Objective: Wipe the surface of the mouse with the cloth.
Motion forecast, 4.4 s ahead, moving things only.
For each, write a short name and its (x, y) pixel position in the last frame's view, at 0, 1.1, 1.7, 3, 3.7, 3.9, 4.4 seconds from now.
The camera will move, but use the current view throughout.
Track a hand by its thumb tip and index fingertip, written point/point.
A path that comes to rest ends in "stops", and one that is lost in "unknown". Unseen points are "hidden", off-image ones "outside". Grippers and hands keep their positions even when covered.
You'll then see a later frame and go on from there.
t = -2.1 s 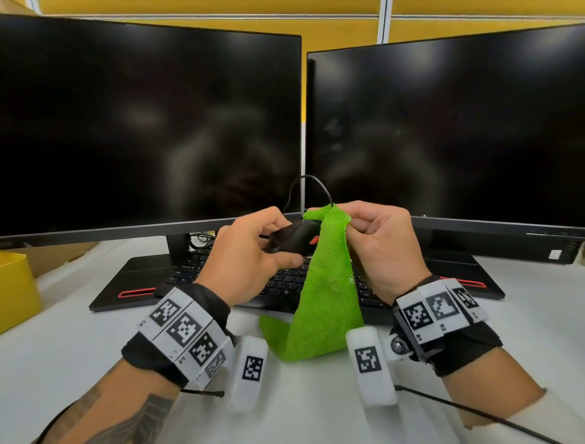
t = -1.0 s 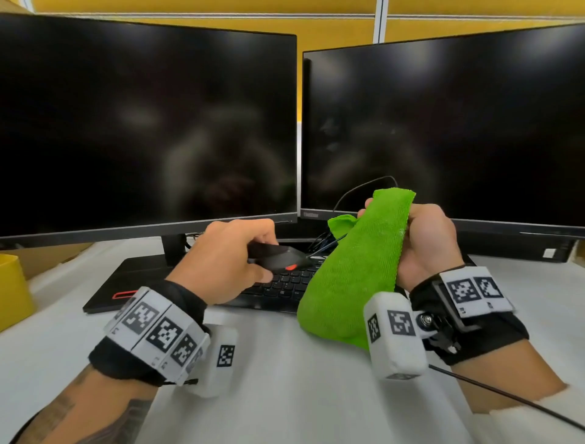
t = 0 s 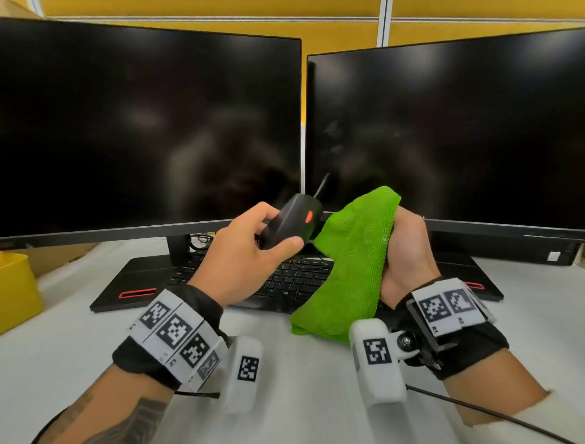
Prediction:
black wired mouse: (292, 222) (301, 242) (301, 243) (303, 255) (294, 223) (301, 226) (308, 241)
green cloth: (352, 265) (323, 283) (321, 285) (326, 288) (318, 288) (324, 279) (320, 294)
left hand: (302, 241)/(289, 230) (316, 276)/(312, 213) (321, 275)/(317, 207) (326, 284)/(326, 221) (307, 248)/(300, 214) (310, 245)/(316, 217) (333, 265)/(307, 223)
right hand: (369, 206)/(353, 218) (333, 215)/(320, 212) (326, 230)/(318, 216) (323, 217)/(322, 218) (313, 236)/(313, 221) (335, 209)/(320, 205) (327, 222)/(319, 234)

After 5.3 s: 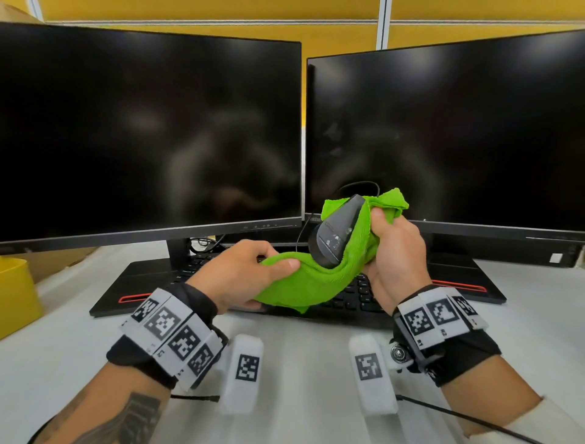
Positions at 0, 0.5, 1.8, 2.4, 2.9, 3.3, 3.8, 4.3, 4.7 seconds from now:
black wired mouse: (335, 232) (340, 227) (322, 229) (311, 244) (294, 209) (273, 197) (293, 209) (291, 213) (280, 197)
green cloth: (329, 273) (337, 285) (331, 288) (323, 292) (315, 288) (307, 284) (316, 284) (319, 284) (306, 283)
left hand: (305, 260)/(284, 276) (329, 256)/(312, 254) (308, 230)/(307, 237) (313, 232)/(326, 222) (300, 217)/(300, 218) (274, 199)/(287, 204) (302, 218)/(295, 216) (291, 217)/(316, 224) (263, 205)/(290, 211)
right hand: (370, 206)/(360, 209) (377, 203)/(362, 202) (343, 212)/(321, 214) (318, 222)/(301, 213) (314, 234)/(304, 216) (299, 249)/(291, 216) (309, 228)/(297, 222) (308, 227)/(293, 219) (302, 256)/(287, 224)

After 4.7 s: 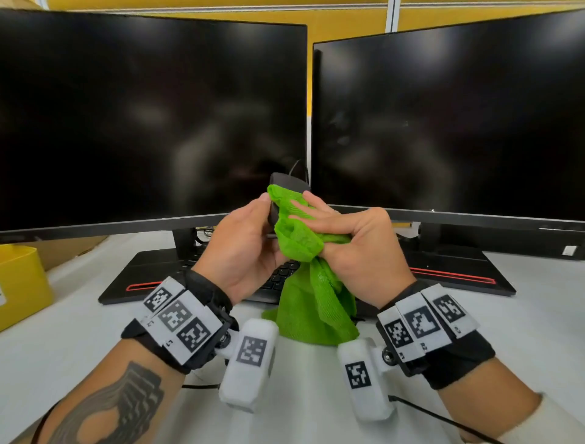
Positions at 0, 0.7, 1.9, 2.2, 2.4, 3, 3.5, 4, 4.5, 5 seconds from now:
black wired mouse: (284, 186) (310, 225) (317, 213) (335, 218) (347, 215) (328, 221) (328, 200) (331, 200) (321, 222) (315, 210)
green cloth: (311, 273) (339, 276) (328, 275) (342, 273) (346, 272) (309, 248) (312, 240) (311, 237) (314, 244) (309, 234)
left hand: (268, 194)/(295, 201) (287, 210)/(311, 194) (324, 243)/(306, 213) (305, 212)/(312, 224) (349, 275)/(341, 268) (274, 211)/(291, 216) (313, 228)/(307, 203) (316, 228)/(302, 216) (305, 199)/(318, 210) (298, 194)/(310, 207)
right hand: (306, 245)/(292, 213) (332, 213)/(332, 190) (331, 202)/(319, 200) (363, 180)/(338, 195) (383, 175)/(354, 188) (367, 199)/(343, 196) (319, 224)/(315, 202) (324, 218)/(316, 202) (331, 197)/(329, 216) (342, 223)/(316, 204)

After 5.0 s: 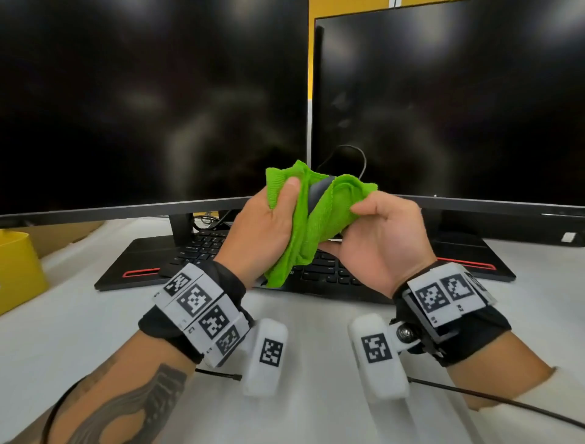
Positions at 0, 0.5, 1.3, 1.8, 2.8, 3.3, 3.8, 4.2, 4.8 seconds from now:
black wired mouse: (317, 192) hidden hidden hidden (319, 209) (311, 210) (309, 205) (308, 201) (306, 194)
green cloth: (311, 218) (302, 231) (301, 236) (303, 235) (309, 244) (305, 241) (305, 247) (302, 246) (309, 245)
left hand: (301, 175)/(311, 190) (316, 171)/(322, 217) (308, 174)/(315, 224) (310, 180)/(326, 212) (319, 192)/(324, 231) (290, 180)/(302, 225) (317, 194)/(332, 227) (319, 187)/(330, 225) (326, 209)/(322, 215)
right hand: (346, 206)/(318, 186) (322, 203)/(307, 201) (319, 204)/(304, 207) (320, 206)/(312, 205) (331, 203)/(324, 200) (340, 198)/(324, 195) (329, 206)/(319, 199) (319, 216)/(312, 209) (332, 203)/(323, 196)

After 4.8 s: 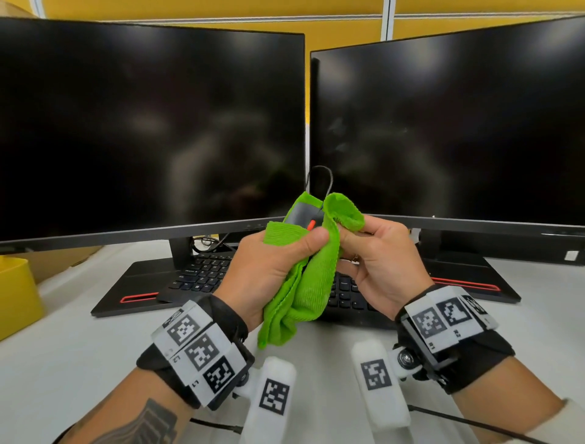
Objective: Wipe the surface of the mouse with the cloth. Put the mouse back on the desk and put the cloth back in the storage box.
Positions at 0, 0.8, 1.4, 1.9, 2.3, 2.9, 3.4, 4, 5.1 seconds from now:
black wired mouse: (304, 220) (310, 227) (308, 226) (318, 229) (350, 235) (325, 238) (290, 224) (276, 206) (295, 231)
green cloth: (308, 270) (319, 283) (304, 292) (306, 315) (318, 310) (323, 310) (319, 307) (293, 248) (447, 266)
left hand: (324, 235)/(321, 239) (336, 279)/(308, 246) (333, 279)/(319, 255) (354, 281)/(338, 269) (345, 277)/(330, 246) (307, 230)/(332, 251) (267, 203)/(323, 231) (253, 202)/(306, 219) (270, 210)/(304, 221)
right hand: (330, 228)/(321, 221) (377, 219)/(382, 189) (332, 218)/(324, 218) (307, 209)/(320, 227) (335, 219)/(348, 226) (305, 224)/(329, 218) (300, 287)/(322, 293) (306, 266)/(295, 257) (437, 256)/(433, 248)

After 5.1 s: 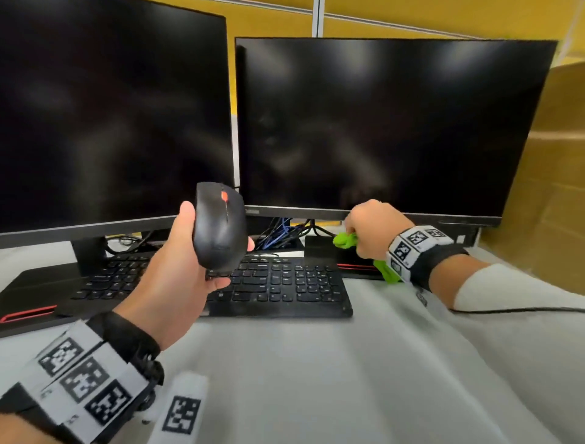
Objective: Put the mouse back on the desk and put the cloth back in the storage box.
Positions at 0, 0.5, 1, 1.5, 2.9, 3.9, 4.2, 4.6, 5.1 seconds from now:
black wired mouse: (219, 226) (277, 216) (273, 225) (268, 216) (375, 251) (366, 258) (364, 260) hidden hidden
green cloth: (366, 254) (369, 265) (390, 263) (324, 266) (241, 272) (247, 273) (253, 271) (282, 261) outside
left hand: (190, 205)/(230, 215) (248, 193)/(282, 208) (248, 206)/(284, 220) (242, 201)/(299, 221) (245, 200)/(270, 224) (267, 223)/(277, 236) (266, 248)/(272, 228) (281, 247)/(277, 236) (10, 263)/(16, 211)
right hand: (358, 245)/(355, 237) (363, 261)/(368, 250) (373, 250)/(387, 245) (318, 251)/(315, 235) (342, 231)/(363, 238) (350, 263)/(367, 248) (348, 234)/(377, 234) (296, 278)/(277, 226) outside

